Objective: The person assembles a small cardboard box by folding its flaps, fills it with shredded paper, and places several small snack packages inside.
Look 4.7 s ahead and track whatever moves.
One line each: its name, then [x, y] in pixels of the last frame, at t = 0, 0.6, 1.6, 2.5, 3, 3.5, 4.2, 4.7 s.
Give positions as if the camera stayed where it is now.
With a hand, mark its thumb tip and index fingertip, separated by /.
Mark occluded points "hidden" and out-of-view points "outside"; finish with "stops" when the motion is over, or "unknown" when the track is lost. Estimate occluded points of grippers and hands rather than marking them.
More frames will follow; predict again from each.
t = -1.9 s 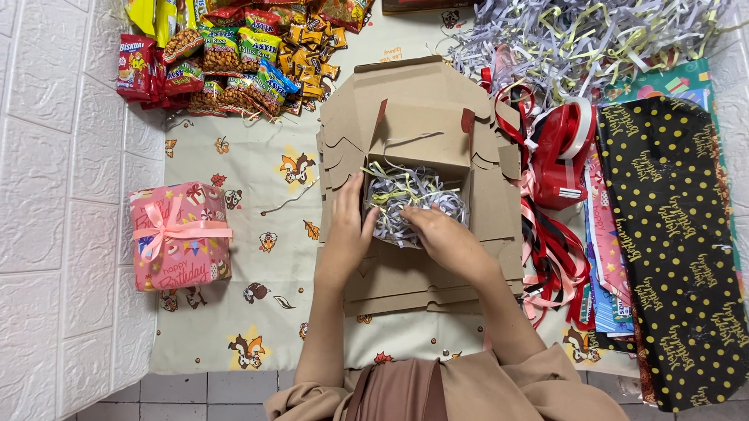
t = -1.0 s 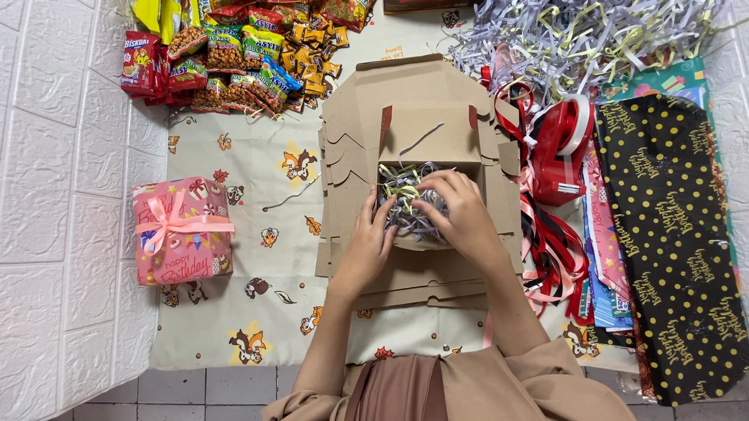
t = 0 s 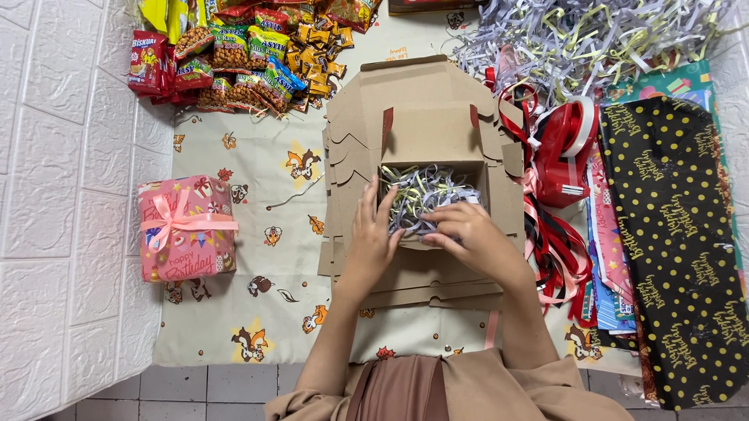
small open cardboard box: [432, 191] [434, 189] [434, 188] [436, 153] stops
yellow Walens Choco Soes packet: [154, 13] [154, 13] [154, 13] [154, 13] [154, 13] outside outside [432, 162]
left hand: [401, 229]/[396, 186] [410, 225]/[413, 223] [402, 230]/[380, 203] [301, 169]/[317, 173] [273, 151]/[276, 138] [269, 141]/[284, 145] [286, 146]/[299, 149] [325, 160]/[341, 161]
right hand: [425, 240]/[434, 246] [457, 205]/[446, 186] [468, 228]/[489, 197] [421, 219]/[416, 197] [201, 103]/[178, 87] outside [302, 19]/outside [455, 148]/[447, 132]

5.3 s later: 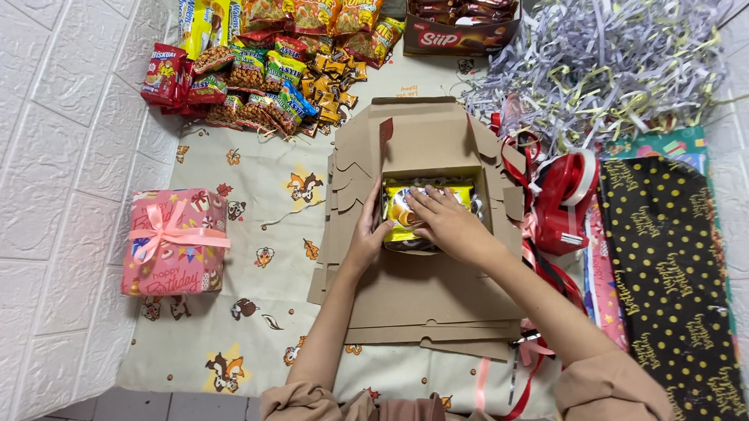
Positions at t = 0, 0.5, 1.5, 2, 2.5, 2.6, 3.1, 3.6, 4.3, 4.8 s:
small open cardboard box: [433, 193] [432, 192] [432, 191] [432, 195] [432, 192] [423, 190] [417, 186] [435, 190] stops
yellow Walens Choco Soes packet: [428, 210] [430, 214] [428, 214] [424, 212] [428, 194] stops
yellow So Yumie packet: [357, 15] [357, 15] [357, 15] [357, 15] [357, 15] [358, 12] [360, 17] [413, 88] [430, 214] [418, 212]
left hand: [393, 222]/[380, 178] [392, 218]/[379, 179] [388, 213]/[377, 178] [379, 213]/[376, 180] [376, 204]/[375, 176] [375, 204]/[377, 176] [381, 208]/[393, 193] [381, 212]/[393, 202] [383, 212]/[383, 186] [384, 212]/[384, 185]
right hand: [414, 233]/[407, 200] [416, 222]/[407, 199] [413, 219]/[404, 194] [411, 224]/[410, 189] [374, 18]/[374, 1] [369, 9]/outside [363, 14]/outside [428, 113]/[421, 73] [433, 229]/[422, 213] [394, 229]/[384, 205]

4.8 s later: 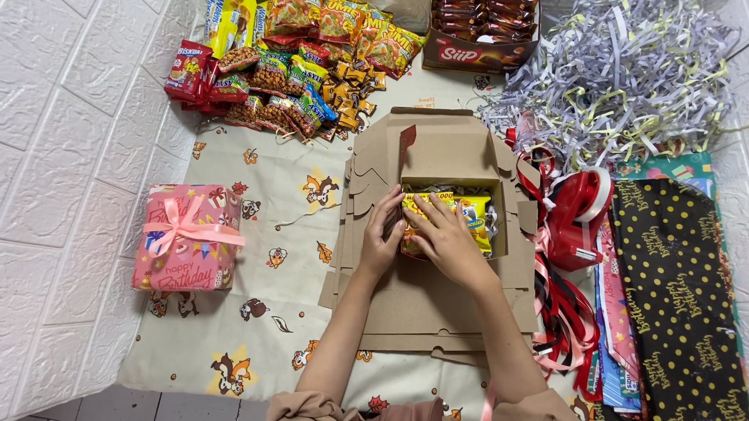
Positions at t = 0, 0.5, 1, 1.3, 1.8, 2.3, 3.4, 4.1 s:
blue peanut packet: [314, 112] [314, 112] [314, 112] [314, 112] [306, 108] [375, 93] [474, 238] [471, 230]
left hand: [403, 221]/[404, 194] [400, 220]/[402, 194] [395, 219]/[396, 194] [386, 213]/[391, 197] [382, 212]/[387, 197] [386, 213]/[388, 198] [391, 212]/[395, 199] [395, 216]/[393, 196]
right hand: [411, 238]/[402, 214] [411, 240]/[403, 212] [416, 232]/[411, 201] [392, 173]/[377, 150] [306, 121]/[316, 91] [377, 114]/[388, 74] [478, 238]/[470, 228] [446, 244]/[433, 219]

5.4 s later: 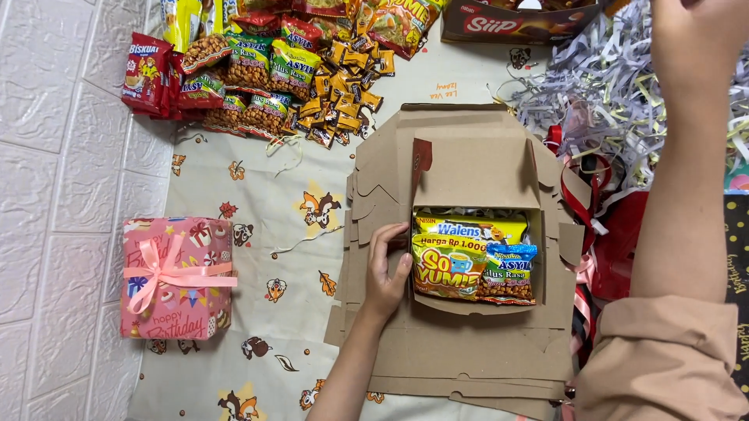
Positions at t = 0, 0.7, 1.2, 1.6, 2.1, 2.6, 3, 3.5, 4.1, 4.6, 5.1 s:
brown Siip bar: hidden [475, 229] [454, 227] stops
red Biskuat packet: [144, 72] [144, 72] [144, 72] [144, 72] [144, 72] [144, 72] [146, 73] [131, 119] [641, 233] [670, 234] [571, 221]
left hand: [407, 255]/[405, 228] [406, 258]/[406, 232] [408, 256]/[409, 233] [405, 258]/[406, 233] [348, 264]/[374, 260] [361, 239]/[382, 250] [366, 241]/[364, 264] [353, 241]/[374, 250] [375, 243]/[393, 251] [384, 269]/[399, 264] [514, 288]/[519, 265]

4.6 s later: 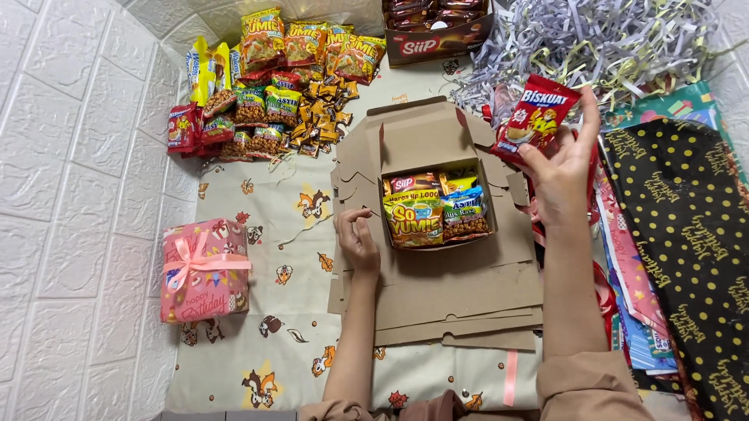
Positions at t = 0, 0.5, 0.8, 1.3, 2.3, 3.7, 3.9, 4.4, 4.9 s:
red Biskuat packet: [534, 120] [478, 140] [457, 165] [452, 167] [458, 180] stops
left hand: [358, 217]/[371, 214] [462, 212]/[461, 192] [461, 220]/[461, 204] [443, 200]/[441, 180] [427, 190]/[424, 179] [392, 193]/[397, 182] [418, 216]/[419, 202] [414, 211]/[415, 201] [265, 207]/[281, 207]
right hand: [520, 144]/[589, 88] [472, 157]/[504, 124] [460, 180]/[470, 142] [459, 172]/[450, 154] [440, 213]/[430, 184] [453, 218]/[445, 205] [451, 214]/[447, 206] [452, 207]/[445, 189] [347, 203]/[331, 191]

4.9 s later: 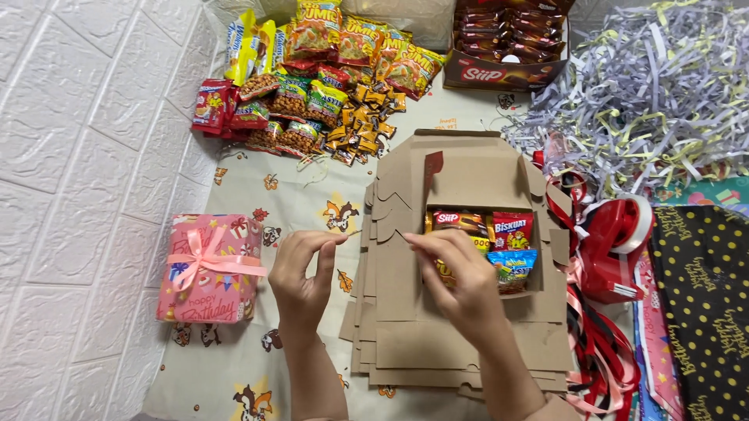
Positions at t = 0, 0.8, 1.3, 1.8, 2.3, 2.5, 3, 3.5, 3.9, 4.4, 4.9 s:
handful of orange wrapped candies: hidden [360, 124] [358, 110] [382, 180] [561, 216] [668, 242] [702, 254] [617, 237] [561, 234] [523, 228] [481, 223]
thin pale yellow paper strip: [352, 234] [314, 218] [318, 214] [358, 201] [411, 213] hidden hidden hidden hidden hidden hidden
left hand: [331, 239]/[346, 241] [287, 217]/[308, 221] [295, 215]/[315, 218] [374, 208]/[354, 182] [398, 211]/[404, 204] [562, 206]/[562, 195] [614, 135]/[664, 130] [438, 231]/[423, 206] [435, 275]/[419, 240] [468, 212]/[498, 196] [456, 206]/[474, 193]
right hand: [420, 250]/[407, 235] [354, 150]/[350, 142] [358, 110]/[354, 98] [384, 193]/[363, 166] [540, 224]/[543, 202] [637, 238]/[648, 226] [672, 247]/[685, 236] [591, 240]/[598, 221] [543, 241]/[545, 220] [512, 250]/[507, 213] [499, 236]/[494, 200]

